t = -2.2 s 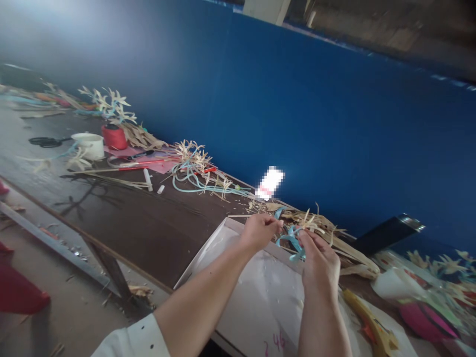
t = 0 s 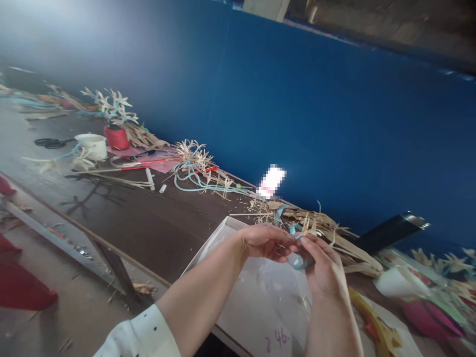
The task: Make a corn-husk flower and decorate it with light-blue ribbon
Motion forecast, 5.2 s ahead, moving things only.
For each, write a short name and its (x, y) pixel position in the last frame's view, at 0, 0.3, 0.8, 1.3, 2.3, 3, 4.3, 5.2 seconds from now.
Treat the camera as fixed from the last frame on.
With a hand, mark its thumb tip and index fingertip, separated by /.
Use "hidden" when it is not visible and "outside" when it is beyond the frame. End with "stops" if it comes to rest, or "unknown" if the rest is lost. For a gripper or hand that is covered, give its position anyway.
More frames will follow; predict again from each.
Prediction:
corn-husk flower on a stem: (306, 231) (306, 231) (305, 231) (303, 230) (303, 223) (303, 220) (308, 210) (297, 207)
light-blue ribbon: (297, 254) (299, 253) (300, 254) (300, 253) (295, 238) (292, 238) (297, 241) (287, 222)
left hand: (295, 239)/(297, 242) (294, 240)/(293, 242) (294, 241)/(291, 241) (295, 241)/(290, 241) (293, 231)/(292, 236) (292, 230)/(290, 234) (292, 224)/(298, 222) (273, 216)/(272, 216)
right hand: (302, 238)/(303, 235) (301, 238)/(300, 236) (300, 238)/(299, 235) (299, 238)/(297, 235) (297, 232)/(298, 232) (296, 227)/(299, 229) (304, 218)/(305, 216) (296, 214)/(293, 210)

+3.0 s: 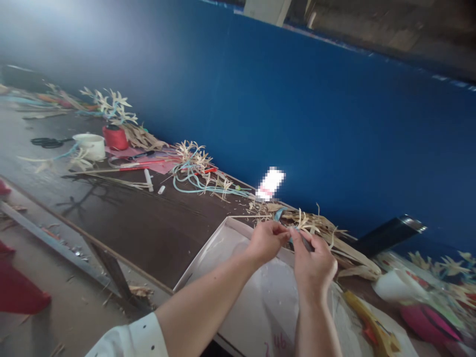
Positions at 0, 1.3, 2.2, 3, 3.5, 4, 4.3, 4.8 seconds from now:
corn-husk flower on a stem: (302, 223) (307, 213) (296, 210) (288, 210) (286, 213) stops
light-blue ribbon: (292, 241) (296, 244) (286, 224) (284, 220) (283, 236) (284, 234) (287, 227) (287, 224)
left hand: (292, 232)/(289, 237) (291, 226)/(297, 225) (272, 218)/(271, 218) (268, 208)/(268, 211) (283, 216)/(284, 218) (285, 220)/(283, 223) (280, 221)/(278, 222) (278, 219)/(277, 219)
right hand: (295, 230)/(298, 231) (303, 221)/(304, 218) (295, 216)/(293, 213) (288, 218)/(284, 216) stops

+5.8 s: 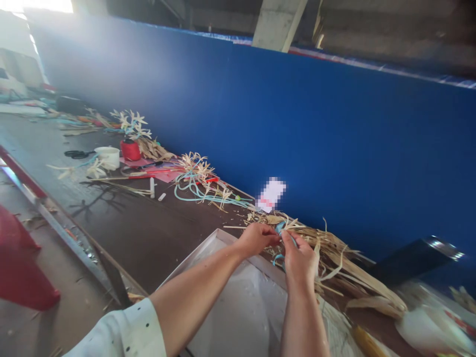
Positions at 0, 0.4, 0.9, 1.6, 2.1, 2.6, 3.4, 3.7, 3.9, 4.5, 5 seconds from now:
corn-husk flower on a stem: (286, 225) (284, 222) (284, 222) (283, 219) (288, 222) (287, 225) (278, 224) stops
light-blue ribbon: (281, 236) (279, 234) (281, 234) (282, 235) (281, 233) (277, 235) (266, 241) (265, 241) (265, 241) (266, 241) (270, 241)
left hand: (280, 237)/(281, 240) (277, 235)/(276, 239) (276, 234)/(276, 235) (274, 232)/(273, 234) (280, 236)/(281, 238) (277, 227)/(278, 226) (280, 228)/(276, 227) (281, 229)/(275, 228) (280, 229)/(273, 229) (279, 227)/(273, 230) (276, 228)/(272, 228)
right hand: (285, 230)/(284, 232) (281, 230)/(281, 230) (281, 232)/(281, 230) (278, 229)/(279, 231) (283, 229)/(285, 232) (283, 232)/(283, 234) (276, 232)/(275, 231) stops

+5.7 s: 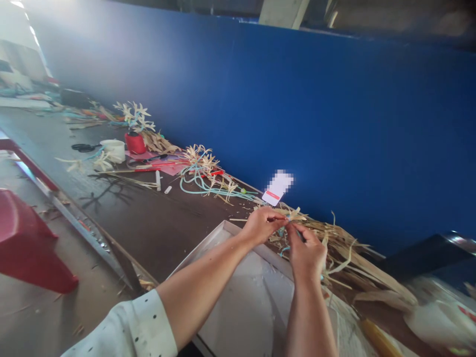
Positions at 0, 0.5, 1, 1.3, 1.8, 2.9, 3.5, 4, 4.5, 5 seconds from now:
corn-husk flower on a stem: (295, 216) (322, 220) (326, 223) (320, 220) (309, 217) (305, 215) (304, 215) (302, 214) stops
light-blue ribbon: (284, 239) (298, 247) (299, 249) (294, 250) (288, 252) (287, 251) (286, 253) stops
left hand: (288, 220)/(287, 218) (269, 211)/(266, 214) (272, 218)/(273, 224) (276, 216)/(270, 227) (223, 199)/(225, 201) (190, 203)/(188, 209) (198, 189)/(198, 191) (192, 183)/(194, 185) (186, 198)/(187, 199) (187, 200)/(186, 205)
right hand: (292, 223)/(291, 224) (312, 224)/(311, 226) (316, 227)/(313, 229) (310, 225)/(308, 226) (302, 224)/(300, 224) (297, 222)/(298, 224) (296, 222)/(297, 223) stops

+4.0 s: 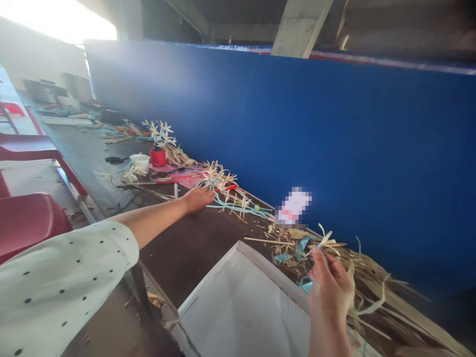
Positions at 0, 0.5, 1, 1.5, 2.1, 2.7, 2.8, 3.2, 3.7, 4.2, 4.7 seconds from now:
corn-husk flower on a stem: (325, 241) (324, 240) (323, 240) (323, 239) (322, 239) (320, 238) (321, 239) (320, 239) (319, 240) (330, 244) (340, 247)
light-blue ribbon: (306, 284) (305, 284) (306, 286) (306, 284) (306, 283) (305, 282) (305, 282) (305, 282) (305, 283) (309, 283) (313, 275)
thin corn-husk strip: hidden hidden hidden hidden hidden hidden hidden hidden hidden (279, 238) (289, 289)
left hand: (208, 198)/(209, 199) (201, 213)/(203, 214) (203, 215)/(202, 220) (210, 213)/(209, 216) (213, 213)/(213, 217) (216, 212)/(220, 211) (216, 211)/(219, 212) (218, 214)/(215, 217) (225, 208)/(228, 208) (304, 219)/(301, 221) (318, 258)/(316, 257)
right hand: (315, 249)/(316, 249) (314, 248)/(314, 249) (315, 248)/(316, 249) (315, 248)/(314, 250) (312, 250)/(314, 249) (312, 251)/(312, 249) (313, 252)/(313, 249) (312, 250)/(313, 249) (312, 250)/(312, 247) (319, 252)/(318, 252) (328, 255)/(327, 254)

